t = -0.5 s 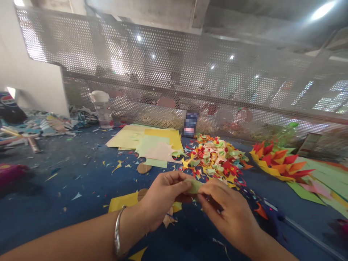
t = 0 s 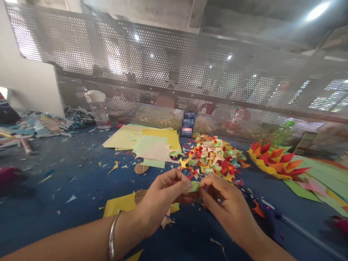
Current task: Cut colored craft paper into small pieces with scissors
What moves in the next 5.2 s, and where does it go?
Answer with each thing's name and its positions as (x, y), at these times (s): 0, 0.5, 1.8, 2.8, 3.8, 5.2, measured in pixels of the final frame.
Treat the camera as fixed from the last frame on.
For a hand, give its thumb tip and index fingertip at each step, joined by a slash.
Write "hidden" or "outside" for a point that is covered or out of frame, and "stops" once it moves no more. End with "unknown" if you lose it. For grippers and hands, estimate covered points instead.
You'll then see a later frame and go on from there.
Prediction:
light green paper circle: (193, 187) (191, 187) (189, 191) (194, 193) (191, 195) (194, 191)
left hand: (195, 183)/(188, 185) (197, 188)/(188, 186) (194, 198)/(191, 182) (188, 202)/(189, 185) (194, 191)/(190, 191) (199, 198)/(198, 198)
right hand: (200, 189)/(202, 195) (199, 190)/(202, 193) (195, 193)/(199, 200) (201, 198)/(205, 204) (205, 196)/(206, 201) (197, 195)/(200, 201)

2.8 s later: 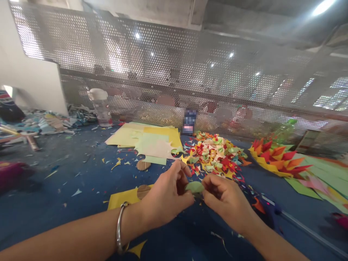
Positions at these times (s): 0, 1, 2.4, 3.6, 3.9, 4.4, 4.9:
light green paper circle: (195, 188) (192, 189) (195, 186) (194, 191) (195, 192) (198, 194) (198, 191)
left hand: (189, 196)/(190, 180) (196, 185)/(191, 186) (200, 192)/(199, 193) (207, 205)/(201, 207) (207, 203)/(201, 208) (206, 201)/(204, 212) (199, 195)/(193, 211)

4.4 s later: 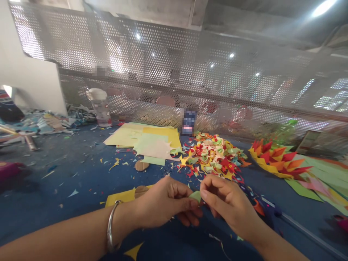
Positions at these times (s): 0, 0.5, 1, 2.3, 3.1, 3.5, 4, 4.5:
light green paper circle: (196, 196) (196, 192) (188, 205) stops
small pale pink paper circle: hidden hidden hidden (173, 173) (192, 191) (196, 191) (193, 190) (193, 191)
left hand: (203, 203)/(201, 214) (197, 197)/(190, 213) (162, 208)/(161, 198) (178, 170)/(170, 172) (196, 186)/(194, 188) (201, 201)/(201, 191) (199, 196)/(199, 185) (197, 195)/(196, 194)
right hand: (201, 190)/(204, 199) (201, 188)/(205, 198) (195, 203)/(198, 212) (195, 209)/(199, 216) (198, 196)/(197, 199) (200, 193)/(200, 197) (199, 193)/(199, 196) (197, 195)/(198, 199)

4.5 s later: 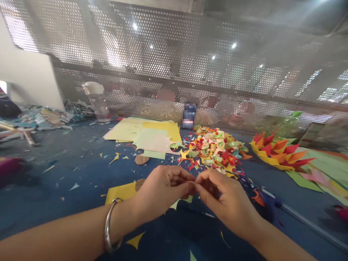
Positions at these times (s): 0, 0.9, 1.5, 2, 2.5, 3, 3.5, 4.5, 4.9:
small pale pink paper circle: (193, 183) (191, 193) (192, 191) (198, 191) (192, 185) (190, 188) (196, 183) (192, 185) (194, 189)
left hand: (197, 187)/(196, 186) (189, 199)/(186, 200) (190, 198)/(187, 198) (188, 196)/(186, 190) (195, 183)/(192, 185) (194, 177)/(188, 181) (201, 186)/(198, 185) (197, 186)/(197, 191) (197, 193)/(193, 198)
right hand: (197, 187)/(199, 191) (199, 199)/(201, 202) (198, 196)/(202, 201) (202, 198)/(207, 203) (201, 192)/(201, 194) (196, 191)/(192, 191) (198, 186)/(199, 189) (197, 187)/(198, 190) (196, 189)/(200, 196)

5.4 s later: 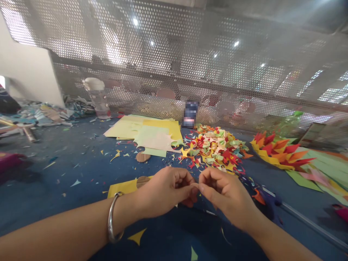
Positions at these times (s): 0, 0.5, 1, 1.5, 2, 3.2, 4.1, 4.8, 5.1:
light green paper circle: hidden hidden (190, 195) (193, 179) (197, 177) (194, 177) (192, 178) (197, 177) (197, 176)
small pale pink paper circle: (197, 186) (196, 183) (199, 175) (200, 175) (202, 177) (196, 179) (193, 178) (197, 181) (197, 181)
left hand: (200, 189)/(195, 196) (199, 184)/(197, 192) (189, 198)/(190, 186) (188, 180)/(193, 181) (192, 179)/(195, 176) (196, 176)/(189, 171) (192, 171)/(187, 167) (198, 171)/(192, 168) (197, 171)/(189, 168)
right hand: (199, 185)/(204, 191) (199, 180)/(200, 189) (205, 173)/(206, 181) (206, 175)/(206, 181) (207, 177)/(206, 182) (201, 181)/(199, 183) (200, 179)/(199, 181) (202, 177)/(201, 185) (201, 176)/(202, 184)

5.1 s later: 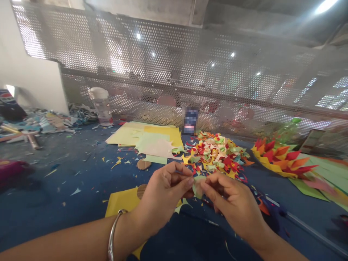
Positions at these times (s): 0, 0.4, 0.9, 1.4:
left hand: (199, 179)/(191, 176) (202, 181)/(192, 174) (202, 184)/(187, 175) (197, 187)/(190, 181)

